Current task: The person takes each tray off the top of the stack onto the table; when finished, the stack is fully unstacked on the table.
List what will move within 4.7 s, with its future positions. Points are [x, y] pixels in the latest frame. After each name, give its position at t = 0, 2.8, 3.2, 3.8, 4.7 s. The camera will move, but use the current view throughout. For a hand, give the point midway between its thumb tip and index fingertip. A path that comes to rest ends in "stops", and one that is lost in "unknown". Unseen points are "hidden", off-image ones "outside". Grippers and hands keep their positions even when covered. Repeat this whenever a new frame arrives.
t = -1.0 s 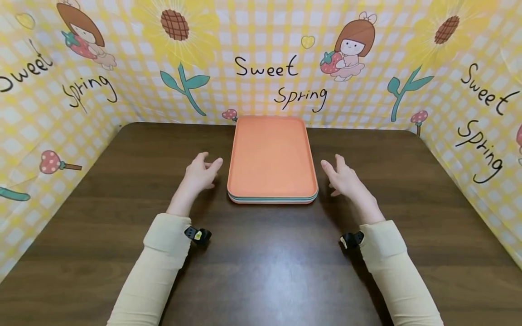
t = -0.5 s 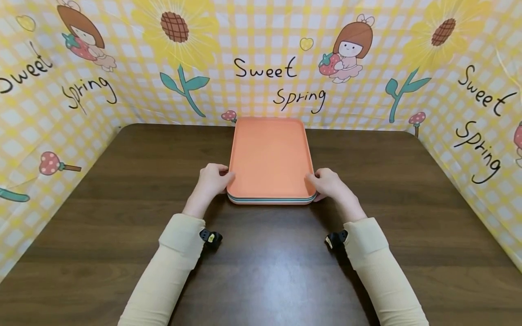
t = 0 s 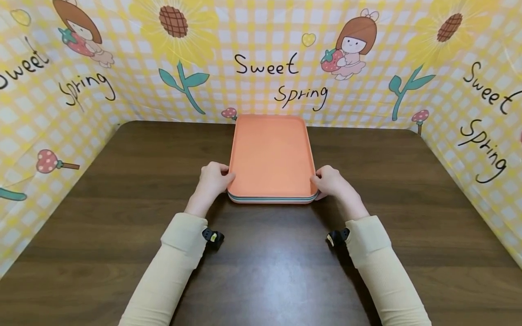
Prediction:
orange tray: [272, 154] [168, 161] [160, 157] [156, 158] [154, 159]
left hand: [226, 172] [116, 176] [106, 171] [102, 173] [100, 169]

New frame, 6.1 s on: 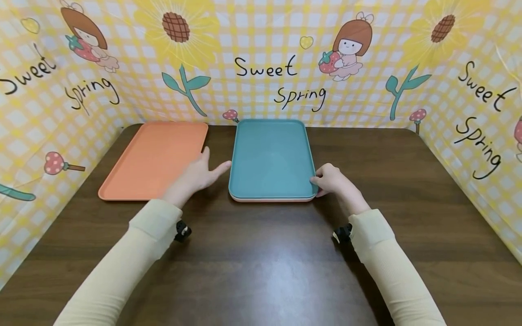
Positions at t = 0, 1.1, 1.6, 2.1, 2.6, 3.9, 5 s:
teal tray: [272, 158] [272, 157] [263, 157] [247, 157] [237, 157] [233, 156] [240, 156]
white tray: [272, 199] [272, 199] [262, 200] [245, 200] [234, 200] [231, 159] [231, 159]
orange tray: [272, 201] [272, 201] [262, 201] [244, 200] [232, 200] [220, 204] [220, 204]
left hand: [210, 153] [223, 173] [214, 172] [196, 178] [185, 177] stops
right hand: [302, 184] [302, 183] [293, 183] [277, 182] [266, 183] [268, 177] [275, 170]

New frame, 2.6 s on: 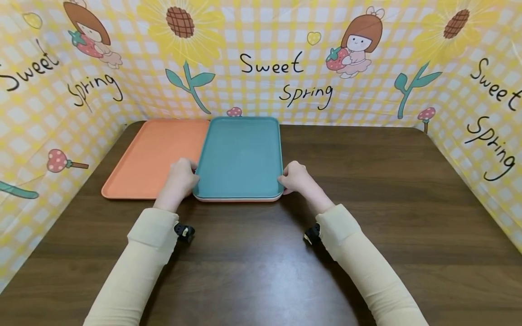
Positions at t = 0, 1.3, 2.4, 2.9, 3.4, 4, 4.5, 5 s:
teal tray: [241, 156] [238, 155] [245, 155] [249, 156] [250, 156] [292, 146] [328, 155] [330, 157]
white tray: [238, 199] [236, 158] stops
right hand: [271, 182] [273, 177] [280, 169] [280, 168] [284, 168] [324, 165] [356, 172] [360, 174]

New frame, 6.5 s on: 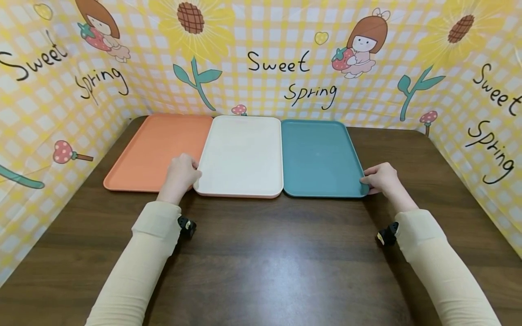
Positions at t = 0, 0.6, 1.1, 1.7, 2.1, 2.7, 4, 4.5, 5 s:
right hand: [351, 177] [351, 178] [355, 170] [345, 156] [315, 157] [274, 164] [273, 177] [276, 172] [269, 174]

